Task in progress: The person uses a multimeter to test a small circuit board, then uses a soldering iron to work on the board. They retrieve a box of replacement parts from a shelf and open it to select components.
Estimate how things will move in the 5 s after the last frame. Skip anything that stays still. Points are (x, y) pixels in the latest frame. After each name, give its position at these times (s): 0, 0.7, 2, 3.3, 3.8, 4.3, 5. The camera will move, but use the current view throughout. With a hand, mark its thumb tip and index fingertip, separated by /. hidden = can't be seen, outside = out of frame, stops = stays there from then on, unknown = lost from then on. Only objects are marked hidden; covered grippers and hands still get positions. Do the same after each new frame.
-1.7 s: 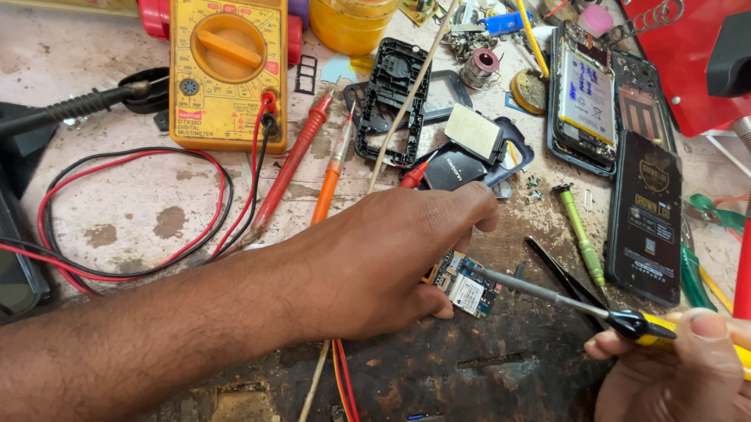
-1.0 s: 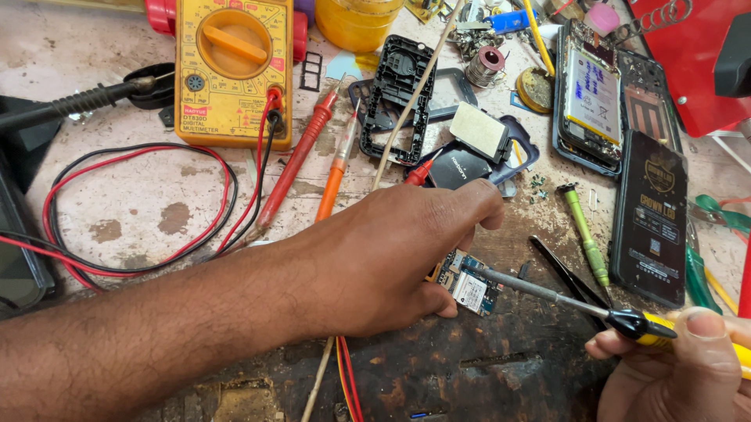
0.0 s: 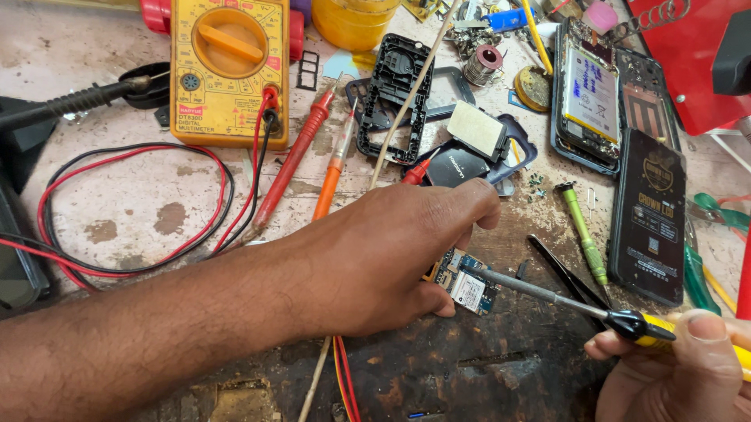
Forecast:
yellow soldering iron: (642, 327) (641, 327) (646, 330) (714, 335) outside outside outside
small blue circuit board: (466, 284) (464, 284) (464, 285) (471, 289) (474, 291) (463, 292) (472, 304)
left hand: (452, 314)/(487, 220) (452, 312)/(485, 221) (451, 316)/(488, 223) (445, 320)/(504, 222) (450, 323)/(520, 217) (442, 282)/(534, 203) (468, 278)/(527, 141)
right hand: (710, 328)/(684, 337) (703, 331)/(684, 339) (710, 330)/(689, 338) outside/(732, 356) outside outside (578, 247)/(567, 212)

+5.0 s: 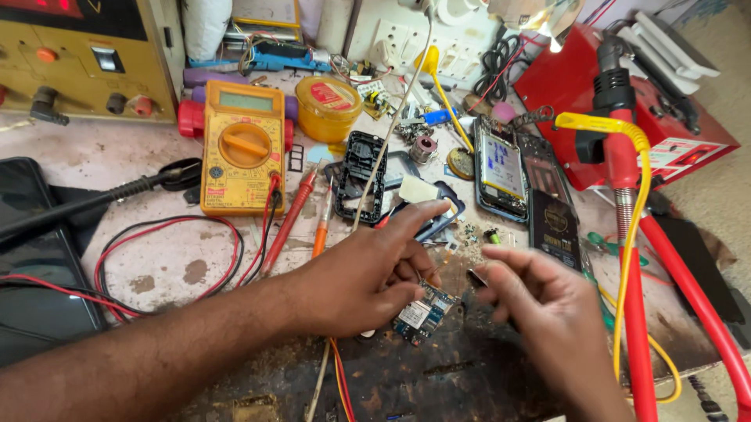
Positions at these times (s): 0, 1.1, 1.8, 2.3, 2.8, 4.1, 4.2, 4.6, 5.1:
small blue circuit board: (422, 313) (425, 318) (425, 330) (425, 330) (425, 330) (442, 314) (449, 319) (464, 315) (460, 323)
small round black speaker: (367, 332) (367, 332) (367, 332) (377, 338) hidden hidden hidden (415, 275) (421, 299)
left hand: (418, 295)/(442, 203) (422, 301)/(446, 211) (419, 262)/(427, 254) (380, 345)/(372, 309) (381, 370)/(357, 313) (413, 261)/(403, 256) (411, 260)/(408, 252) (419, 288)/(427, 285) (438, 315)/(430, 306)
right hand: (493, 271)/(486, 249) (462, 311)/(487, 258) (514, 304)/(521, 285) (486, 304)/(492, 298) (490, 312)/(498, 300) (431, 339)/(455, 320) (448, 336)/(461, 317) (489, 310)/(486, 293) (476, 327)/(482, 297)

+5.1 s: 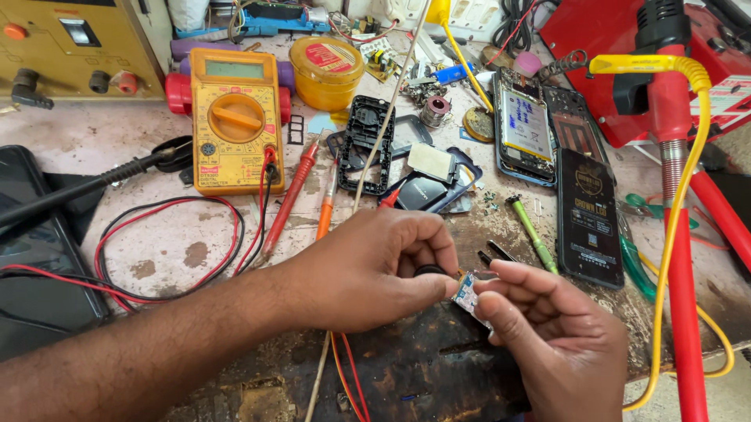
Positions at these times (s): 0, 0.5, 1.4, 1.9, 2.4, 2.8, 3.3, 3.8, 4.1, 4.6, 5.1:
yellow soldering iron: (603, 64) (603, 64) (603, 64) (603, 64) (603, 64) (603, 64) (604, 57) (673, 198) (634, 131) (561, 104) (663, 250)
left hand: (448, 290)/(439, 280) (461, 278)/(452, 273) (468, 281)/(458, 277) (468, 287)/(458, 280) (463, 296)/(450, 282) (454, 294)/(441, 282) (429, 313)/(413, 310) (435, 319)/(429, 307) (434, 333)/(429, 317) (433, 320)/(420, 313) (431, 325)/(420, 318)
right hand: (492, 301)/(499, 268) (479, 295)/(477, 280) (486, 310)/(484, 286) (505, 292)/(484, 285) (491, 280)/(482, 298) (538, 179)/(531, 158) (597, 58)/(610, 49) (735, 194)/(674, 213) (661, 114)/(666, 118) (564, 95)/(584, 89) (703, 272)/(659, 261)

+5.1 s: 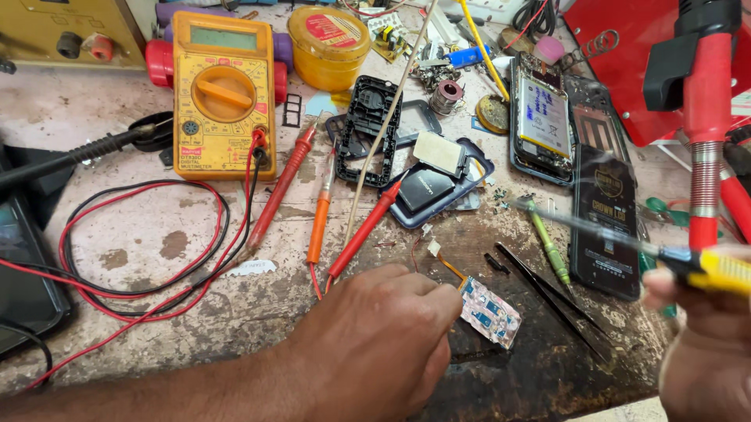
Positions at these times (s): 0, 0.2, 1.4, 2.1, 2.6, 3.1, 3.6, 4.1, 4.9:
yellow soldering iron: (702, 267) (693, 332) (630, 338) (628, 332) (623, 332) (605, 329) (643, 335) (665, 346) (648, 348)
left hand: (438, 341)/(425, 332) (433, 338)/(427, 330) (427, 334)/(418, 332) (425, 336)/(418, 335) (422, 335)/(421, 332) (421, 336)/(418, 333) (423, 334)/(420, 331) (432, 332)/(424, 325) (438, 328)/(435, 319)
right hand: (746, 294)/(692, 277) (730, 314)/(683, 298) (679, 324)/(654, 314) (670, 320)/(648, 316) (667, 317)/(653, 312) (662, 324)/(665, 310) (672, 320)/(670, 304) (672, 327)/(671, 307) (663, 336)/(663, 307)

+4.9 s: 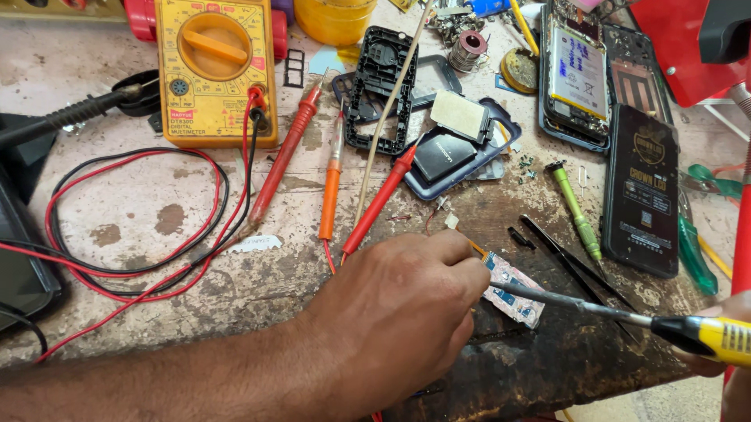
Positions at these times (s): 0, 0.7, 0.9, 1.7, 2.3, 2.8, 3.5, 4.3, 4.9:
yellow soldering iron: (697, 334) (670, 333) (672, 332) (664, 319) (604, 259) (728, 266) (738, 284) (650, 249) (665, 266)
small blue circuit board: (514, 291) (514, 291) (514, 291) (514, 291) (513, 290) (566, 284) (566, 288) (560, 289) (539, 298)
left hand: (462, 310)/(458, 300) (461, 312)/(458, 302) (461, 312)/(459, 302) (461, 310)/(457, 302) (461, 309)/(457, 296) (499, 288)/(493, 275) (510, 291)/(501, 286) (388, 223)/(405, 231) (403, 218)/(396, 209)
right hand: (709, 320)/(710, 288) (691, 325)/(698, 286) (688, 324)/(695, 284) (673, 313)/(684, 268) (505, 337)/(582, 293) (653, 298)/(642, 237) (673, 302)/(648, 242) (519, 295)/(637, 256) (575, 304)/(655, 277)

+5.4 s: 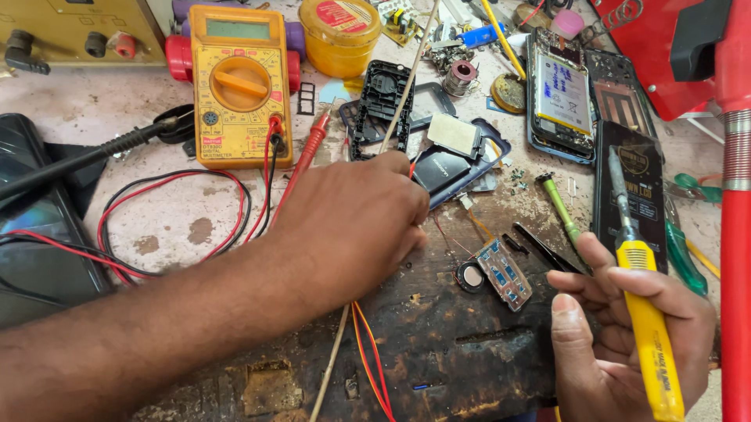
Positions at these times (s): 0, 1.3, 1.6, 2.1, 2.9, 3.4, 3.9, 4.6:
yellow soldering iron: (636, 264) (665, 194) (681, 200) (682, 202) (633, 189) (704, 234) (678, 224) (627, 257)
tiny round component: hidden (497, 222) (504, 227) (511, 231) (508, 248) (515, 231) hidden hidden
left hand: (415, 237)/(404, 229) (479, 220)/(496, 212) (484, 226)/(498, 221) (496, 235)/(513, 227) (486, 250)/(488, 214) (503, 247)/(514, 241) (489, 222)/(497, 228) (484, 334)/(484, 326)
right hand: (567, 295)/(632, 277) (516, 231)/(646, 218) (523, 237)/(641, 238) (526, 238)/(650, 243) (525, 252)/(635, 215) (527, 244)/(660, 257) (531, 254)/(635, 253) (507, 320)/(606, 264)

